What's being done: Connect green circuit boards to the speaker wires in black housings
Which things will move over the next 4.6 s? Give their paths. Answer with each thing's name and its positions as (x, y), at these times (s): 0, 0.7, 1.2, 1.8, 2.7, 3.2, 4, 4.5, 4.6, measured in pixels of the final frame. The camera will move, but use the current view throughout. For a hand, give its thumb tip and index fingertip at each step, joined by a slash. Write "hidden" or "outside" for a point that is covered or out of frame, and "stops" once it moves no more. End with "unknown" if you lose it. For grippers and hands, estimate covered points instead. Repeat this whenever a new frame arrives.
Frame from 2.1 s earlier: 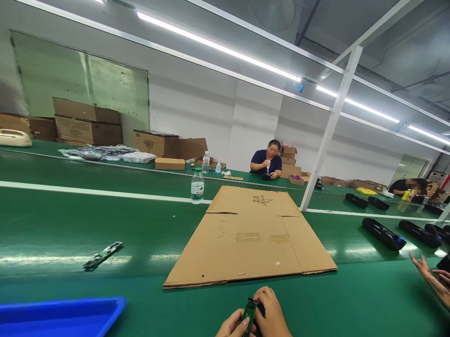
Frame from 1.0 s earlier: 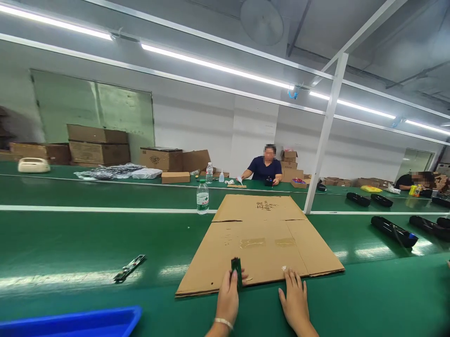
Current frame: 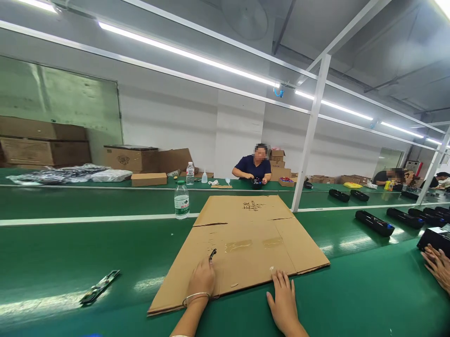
narrow green circuit board: (212, 256) (213, 255) (213, 255) (204, 260) (216, 283) (223, 291) (232, 303) (234, 310) (234, 311)
black speaker housing: (257, 183) (257, 183) (255, 219) (239, 279) (263, 324) stops
left hand: (209, 262)/(212, 258) (210, 263)/(213, 259) (210, 263)/(215, 258) (205, 262)/(209, 265) (219, 282)/(222, 276) (230, 297)/(234, 290) (235, 321)/(241, 293) (236, 325)/(241, 299) (237, 325)/(241, 301)
right hand: (272, 292)/(272, 275) (273, 291)/(272, 276) (256, 245)/(252, 235) (259, 284)/(242, 283) (242, 285)/(236, 288) (234, 301)/(230, 312) (240, 301)/(242, 314) stops

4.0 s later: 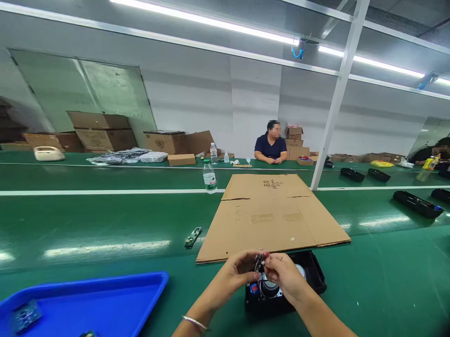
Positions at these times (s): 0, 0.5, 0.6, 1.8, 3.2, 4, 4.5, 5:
narrow green circuit board: (259, 263) (260, 268) (261, 269) (266, 275) (267, 261) (270, 263) (268, 258) (266, 257)
left hand: (262, 277)/(266, 256) (263, 280)/(266, 261) (263, 280)/(266, 262) (271, 278)/(275, 271) (267, 266)/(273, 256) (271, 264)/(277, 260) (274, 264)/(273, 254) (273, 261)/(272, 254)
right hand: (265, 263)/(267, 272) (266, 265)/(270, 274) (267, 265)/(270, 274) (275, 273)/(269, 270) (276, 271)/(275, 279) (279, 269)/(276, 265) (299, 279)/(301, 278) (287, 281)/(283, 285)

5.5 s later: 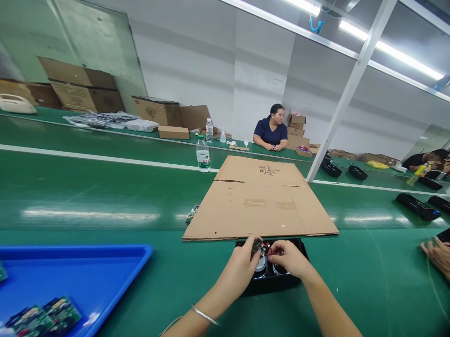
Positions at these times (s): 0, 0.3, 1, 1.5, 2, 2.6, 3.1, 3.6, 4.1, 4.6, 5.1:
narrow green circuit board: (257, 247) (256, 244) (258, 246) (261, 249) (258, 249) (257, 246) (313, 249) (358, 252) (397, 253) (397, 253) hidden
black speaker housing: (272, 265) (272, 265) (272, 265) (272, 265) (272, 265) (267, 267) (300, 271) (396, 282) stops
left hand: (258, 251)/(264, 244) (257, 249)/(261, 240) (256, 252)/(262, 241) (258, 254)/(265, 247) (259, 252)/(266, 248) (262, 250)/(262, 241) (196, 220)/(193, 217) (196, 219)/(192, 219) (187, 222)/(195, 220) (188, 224)/(190, 221) unknown
right hand: (270, 256)/(269, 258) (272, 246)/(267, 249) (266, 255)/(266, 262) (267, 257)/(267, 265) (269, 254)/(266, 253) (271, 267)/(268, 242) unknown

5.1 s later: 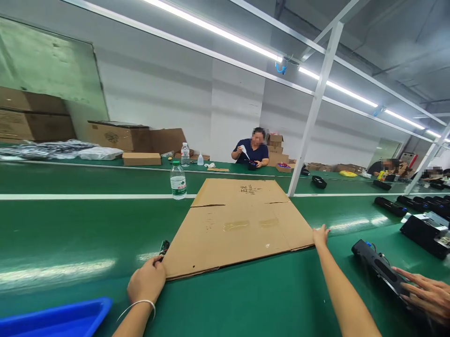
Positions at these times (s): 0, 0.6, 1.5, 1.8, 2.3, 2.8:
narrow green circuit board: (157, 254) (152, 256) (232, 263) (230, 264) (234, 268) (234, 269)

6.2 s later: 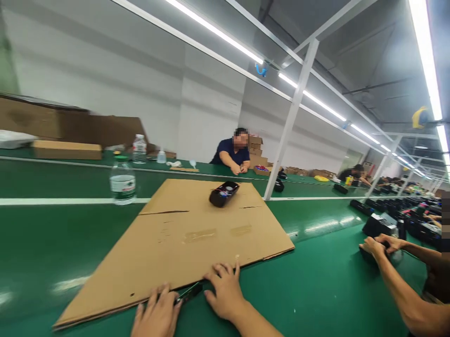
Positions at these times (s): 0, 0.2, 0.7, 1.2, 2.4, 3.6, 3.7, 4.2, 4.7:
narrow green circuit board: hidden (190, 292) (195, 285) hidden (145, 283) (170, 279) (167, 282) (165, 287) (164, 289)
black speaker housing: (224, 194) (224, 194) (224, 194) (218, 198) (205, 319) stops
right hand: (202, 296)/(200, 280) (206, 292)/(204, 278) (218, 241)/(217, 232) (210, 217)/(214, 212) outside (183, 277)/(176, 284) (180, 280)/(173, 287) (177, 283)/(167, 292) (178, 286)/(172, 290)

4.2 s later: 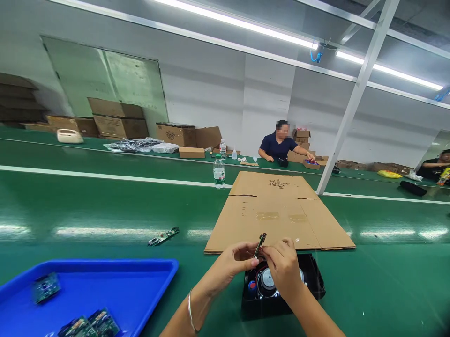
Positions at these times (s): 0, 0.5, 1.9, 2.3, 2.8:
narrow green circuit board: (259, 248) (259, 250) (267, 263) stops
left hand: (261, 263)/(263, 248) (261, 264)/(265, 250) (275, 274)/(274, 266) (274, 275)/(274, 276) (276, 273)/(277, 269)
right hand: (267, 248)/(260, 252) (266, 250)/(263, 252) (276, 274)/(275, 277) (278, 272)/(274, 283) (279, 271)/(276, 283)

